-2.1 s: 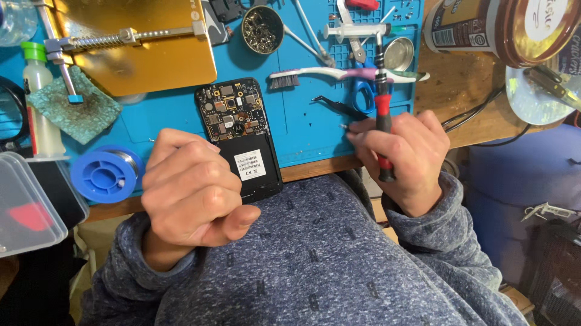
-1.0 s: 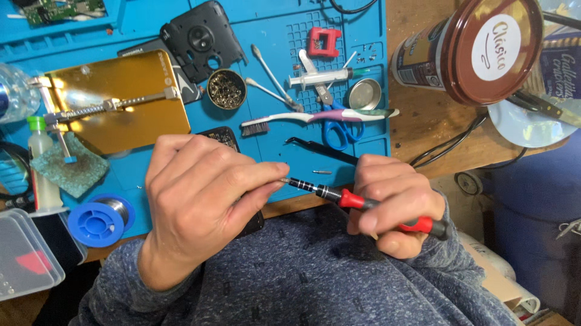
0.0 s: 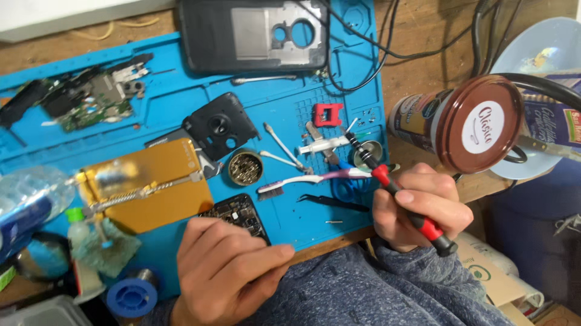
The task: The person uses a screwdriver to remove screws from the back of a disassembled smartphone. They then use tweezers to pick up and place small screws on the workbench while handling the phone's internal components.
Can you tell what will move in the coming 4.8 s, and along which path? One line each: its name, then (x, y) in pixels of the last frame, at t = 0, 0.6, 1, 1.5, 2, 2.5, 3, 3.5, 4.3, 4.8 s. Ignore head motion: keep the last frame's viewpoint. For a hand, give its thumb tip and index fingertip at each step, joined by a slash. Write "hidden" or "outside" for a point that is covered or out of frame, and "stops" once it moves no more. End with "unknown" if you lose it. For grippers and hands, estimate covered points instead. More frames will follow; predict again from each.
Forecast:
red and black precision screwdriver: (398, 190) (381, 181) (381, 180) (385, 176) (420, 197) (425, 202) (392, 242) (389, 252) (438, 238) (405, 259)
small silver screwdriver bit: (345, 131) (327, 123) (327, 123) (333, 123) (336, 177) (345, 206) (309, 233) (308, 239) (376, 186) (329, 243)
left hand: (288, 261)/(291, 246) (288, 260)/(288, 245) (296, 250)/(291, 239) (293, 245)/(292, 240) (298, 250)/(294, 240) (298, 245)/(297, 242) (294, 253)/(281, 223) (299, 232)/(286, 234) (306, 215)/(301, 219) (327, 234)/(319, 242)
right hand: (383, 193)/(407, 197) (366, 185)/(378, 185) (366, 184)/(380, 186) (379, 185)/(397, 186) (423, 212)/(447, 201) (454, 214)/(456, 199) (404, 267)/(421, 236) (399, 270)/(418, 247) (449, 267)/(456, 239) (428, 277)/(418, 259)

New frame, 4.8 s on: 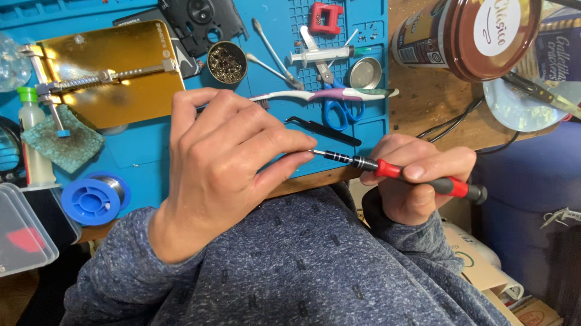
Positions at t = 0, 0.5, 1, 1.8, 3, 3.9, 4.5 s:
red and black precision screwdriver: (399, 173) (422, 163) (439, 168) (397, 174) (409, 176) (409, 189) (443, 176)
black curved tweezers: (325, 131) (325, 131) (325, 131) (325, 131) (325, 131) (325, 131) (343, 139)
small silver screwdriver bit: (317, 151) (273, 119) hidden hidden hidden hidden hidden
left hand: (316, 140)/(306, 147) (236, 99)/(240, 142) (317, 102)/(308, 127) (310, 123)/(304, 163) (321, 136)/(315, 163) (338, 117)/(327, 149) (310, 107)/(305, 148)
right hand: (423, 188)/(413, 174) (438, 176)/(437, 162) (457, 187)/(449, 165) (397, 176)/(404, 166) (413, 175)/(423, 166) (407, 204)/(404, 190) (453, 186)/(450, 166)

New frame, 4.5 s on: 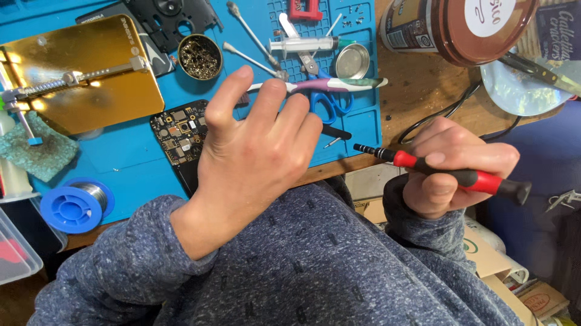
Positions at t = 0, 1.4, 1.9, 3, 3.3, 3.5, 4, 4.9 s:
red and black precision screwdriver: (434, 168) (341, 157) (347, 139) (295, 212) (341, 189) (333, 186) (341, 177) (431, 134)
black curved tweezers: (330, 131) (174, 184) (63, 249) (130, 212) (128, 207) (146, 209) (148, 204) (153, 174)
small silver screwdriver bit: (332, 142) (322, 148) hidden (207, 196) (190, 196) (205, 198) (201, 194) (318, 112)
left hand: (292, 99)/(288, 144) (213, 181)/(176, 152) (164, 221)/(162, 198) (208, 205)/(212, 180) (205, 195)/(210, 175) (215, 197)/(218, 177) (214, 188)/(214, 172) (180, 171)/(202, 149)
right hand: (444, 180)/(442, 157) (331, 143)/(337, 142) (347, 143)/(353, 134) (251, 187)/(259, 187) (297, 188)/(287, 178) (393, 218)/(321, 156) (389, 204)/(353, 150) (469, 156)/(439, 124)

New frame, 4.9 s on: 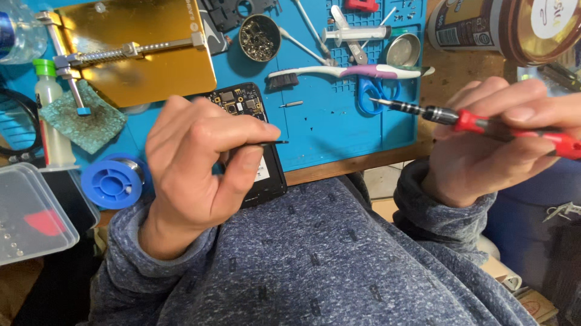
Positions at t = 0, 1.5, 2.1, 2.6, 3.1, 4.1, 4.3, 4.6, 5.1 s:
red and black precision screwdriver: (495, 129) (450, 137) (421, 145) (425, 140) (432, 161) (431, 182) (437, 181) (433, 182) (439, 183)
black curved tweezers: (259, 143) (242, 128) hidden hidden (228, 171) stops
small silver screwdriver bit: (381, 101) (348, 122) (319, 161) (320, 156) (312, 161) (311, 189) (313, 188) (312, 188) (317, 183)
left hand: (257, 147)/(270, 129) (259, 132)/(267, 124) (312, 182)/(308, 152) (301, 162)/(297, 152) (295, 160)/(285, 158) (296, 197)/(283, 176) (296, 197)/(284, 176) (297, 194)/(285, 175) (299, 189)/(289, 172)
right hand: (541, 149)/(500, 120) (480, 148)/(465, 124) (476, 156)/(438, 130) (482, 151)/(442, 127) (489, 185)/(459, 146) (487, 213)/(459, 170) (490, 214)/(463, 170) (486, 215)/(459, 172) (491, 216)/(466, 174)

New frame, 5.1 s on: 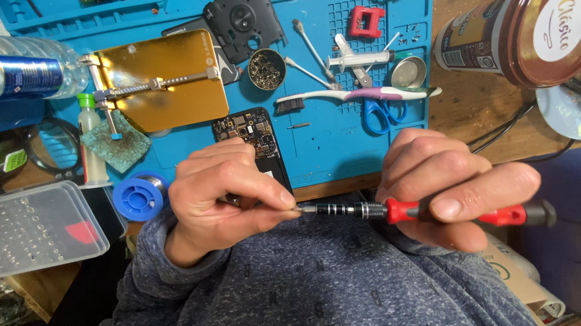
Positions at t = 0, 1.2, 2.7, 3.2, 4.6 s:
red and black precision screwdriver: (425, 212) (439, 173) (320, 180) (419, 190) (365, 185)
black curved tweezers: (231, 198) (226, 219) (216, 195) (241, 216) (220, 222)
opened smartphone with exposed circuit board: (257, 154) (257, 154) (255, 146) (254, 139) (254, 139)
small silver screwdriver bit: (308, 208) (339, 156) (241, 164) (333, 171) (291, 184)
left hand: (293, 213)/(285, 196) (242, 216)/(266, 183) (216, 198)/(218, 170) (239, 214)/(235, 213) (208, 234)/(212, 230)
right hand: (473, 249)/(453, 204) (473, 194)/(464, 161) (347, 197)/(338, 172) (453, 213)/(439, 185) (382, 196)/(382, 179)

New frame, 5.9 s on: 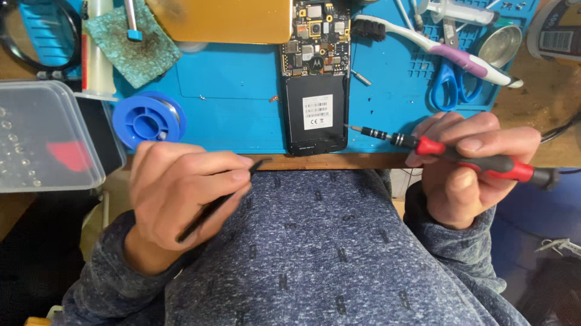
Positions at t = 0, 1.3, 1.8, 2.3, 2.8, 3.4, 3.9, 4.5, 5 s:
red and black precision screwdriver: (452, 154) (384, 204) (373, 203) (365, 204) (357, 205) (331, 200) (330, 217) (318, 222) (319, 213)
black curved tweezers: (218, 201) (248, 189) (248, 188) (249, 188) (248, 189) (246, 188) (243, 188) (242, 189) (246, 186)
small silver screwdriver bit: (355, 128) (300, 161) (296, 159) (294, 157) (290, 156) (270, 157) (281, 159) (273, 160) (264, 164)
left hand: (239, 178)/(247, 175) (257, 163)/(267, 163) (262, 159)/(266, 164) (268, 157)/(267, 164) (268, 157)/(266, 166) (263, 158)/(264, 166) (261, 161)/(260, 168) (262, 166)/(256, 167) (268, 172)/(265, 166)
right hand: (464, 175)/(471, 151) (378, 224)/(390, 199) (362, 223)/(370, 199) (352, 227)/(359, 202) (342, 226)/(355, 196) (359, 246)/(382, 236) (337, 249)/(359, 229) (325, 234)/(323, 221) (330, 257)/(386, 289)

